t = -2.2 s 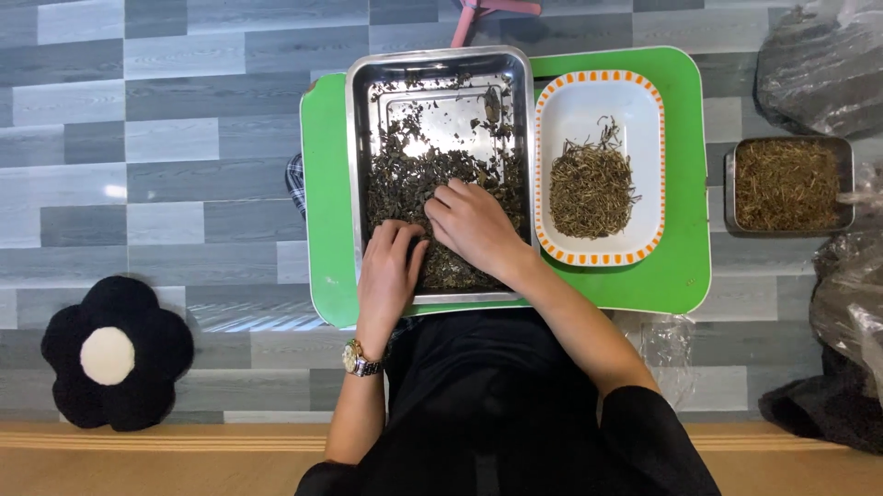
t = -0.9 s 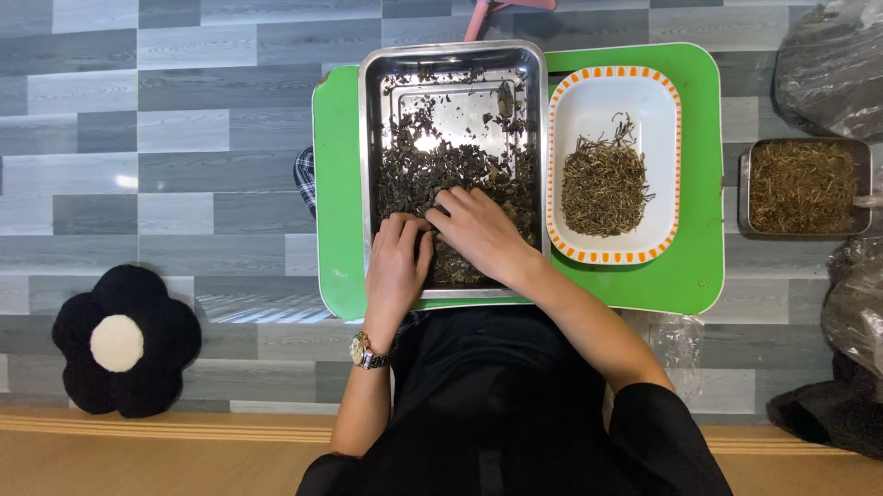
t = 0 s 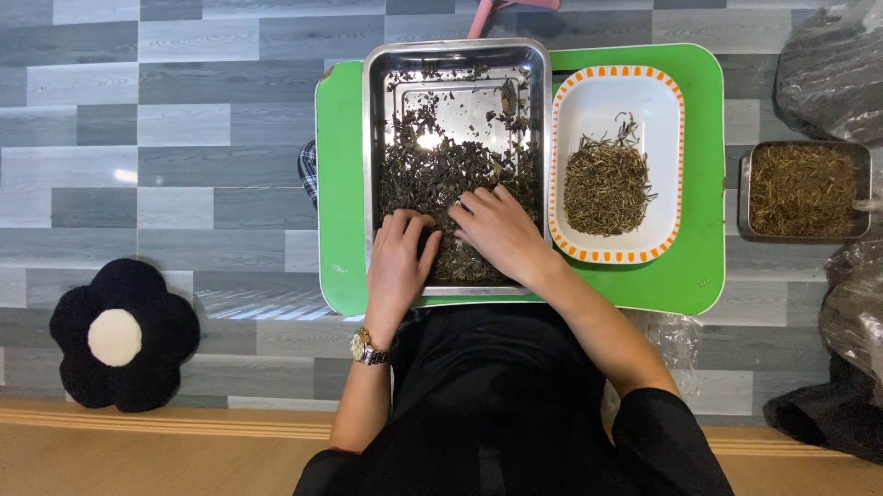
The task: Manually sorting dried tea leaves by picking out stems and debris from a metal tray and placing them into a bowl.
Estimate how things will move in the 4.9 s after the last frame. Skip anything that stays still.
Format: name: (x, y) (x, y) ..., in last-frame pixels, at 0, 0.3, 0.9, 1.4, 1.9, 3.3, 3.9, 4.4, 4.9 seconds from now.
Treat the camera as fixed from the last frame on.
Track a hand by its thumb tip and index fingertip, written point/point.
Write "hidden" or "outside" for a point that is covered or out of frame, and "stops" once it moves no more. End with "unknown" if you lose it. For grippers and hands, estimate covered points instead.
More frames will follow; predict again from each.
pile of dark dried tea leaves: (453, 207) (456, 209) (466, 210) (477, 205) (471, 204) (451, 217) (446, 219) (453, 218) (453, 218)
left hand: (438, 231)/(433, 229) (460, 252)/(443, 227) (460, 234)/(462, 225) (455, 224)/(460, 215) (445, 258)/(445, 206) (433, 202)/(459, 172) (429, 138)/(427, 108) (399, 141)/(402, 139) (395, 151)/(398, 141)
right hand: (459, 233)/(457, 215) (472, 236)/(465, 214) (486, 247)/(488, 223) (491, 231)/(486, 215) (501, 260)/(480, 208) (479, 250)/(474, 219) (477, 254)/(475, 225) stops

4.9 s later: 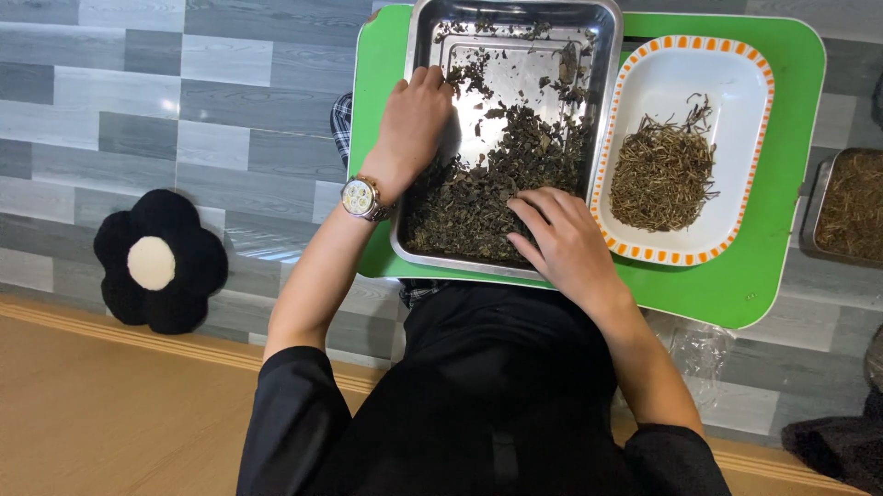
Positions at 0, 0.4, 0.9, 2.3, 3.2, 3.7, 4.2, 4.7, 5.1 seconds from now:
thin dried tea stem: hidden hidden hidden (499, 169) (570, 191) (688, 190) (683, 196) stops
left hand: (438, 112)/(443, 101) (444, 103)/(450, 98) (440, 124)/(457, 100) (502, 176)/(494, 184) (493, 161)/(489, 157) (286, 313)/(277, 292) (325, 283)/(332, 264) (349, 332)/(359, 286) (552, 280)/(565, 259)
right hand: (510, 233)/(512, 204) (510, 233)/(512, 204) (508, 233)/(511, 204) (503, 176)/(500, 172) (579, 188)/(581, 189) (702, 190)/(696, 197) (695, 195)/(690, 203) stops

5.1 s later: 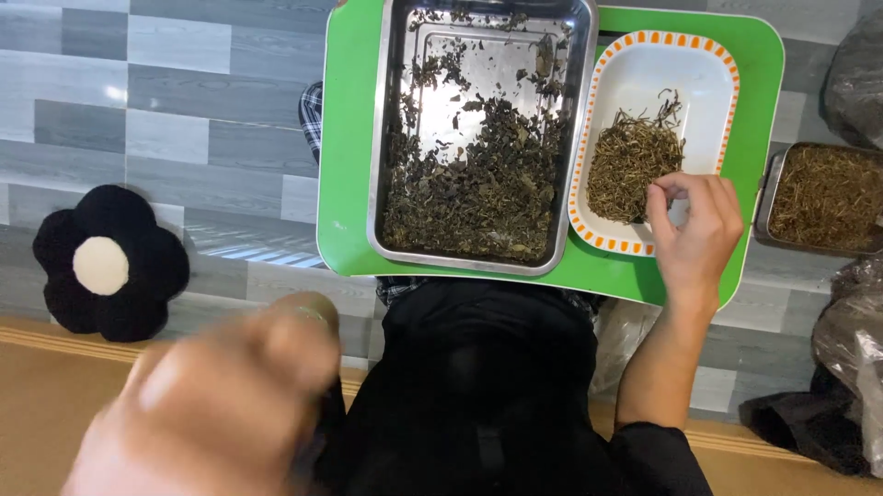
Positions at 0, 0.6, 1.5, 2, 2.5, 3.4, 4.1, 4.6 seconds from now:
thin dried tea stem: (651, 183) (654, 186) (458, 158) hidden hidden hidden hidden hidden
left hand: (553, 261)/(566, 239) (449, 190)/(422, 138) (480, 210)/(454, 162) (477, 208)/(455, 165) (477, 208)/(455, 164) (480, 212)/(460, 166) stops
right hand: (668, 183)/(663, 188) (659, 186)/(657, 189) (471, 161)/(470, 155) (403, 144)/(405, 134) (404, 141)/(411, 138) (471, 140)/(463, 133) (507, 167)/(509, 167) (595, 182)/(597, 170)

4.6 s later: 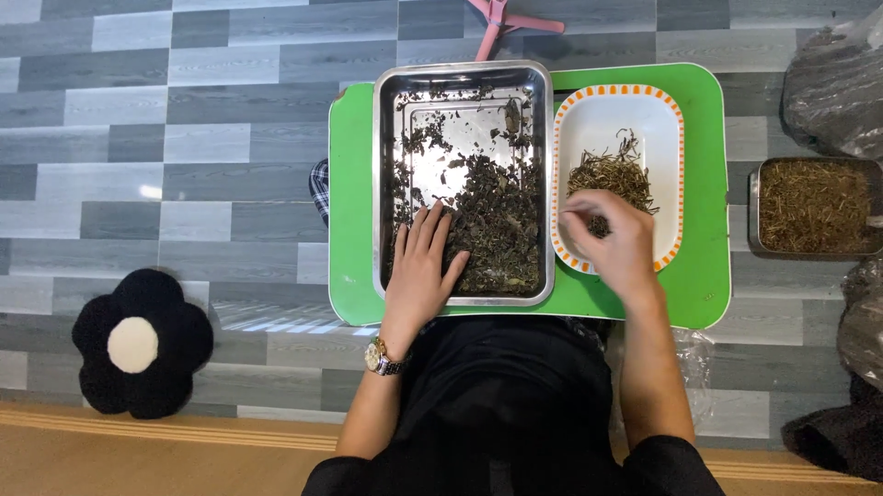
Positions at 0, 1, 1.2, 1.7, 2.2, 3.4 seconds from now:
left hand: (469, 252)/(450, 218) (481, 255)/(492, 226) (462, 225)/(481, 216) (465, 180)/(475, 163) (486, 214)/(497, 204) (453, 252)/(465, 211)
right hand: (567, 215)/(565, 205) (587, 225)/(593, 218) (586, 228)/(592, 223) (585, 228)/(590, 227) (579, 233)/(586, 229) (499, 252)/(487, 229)

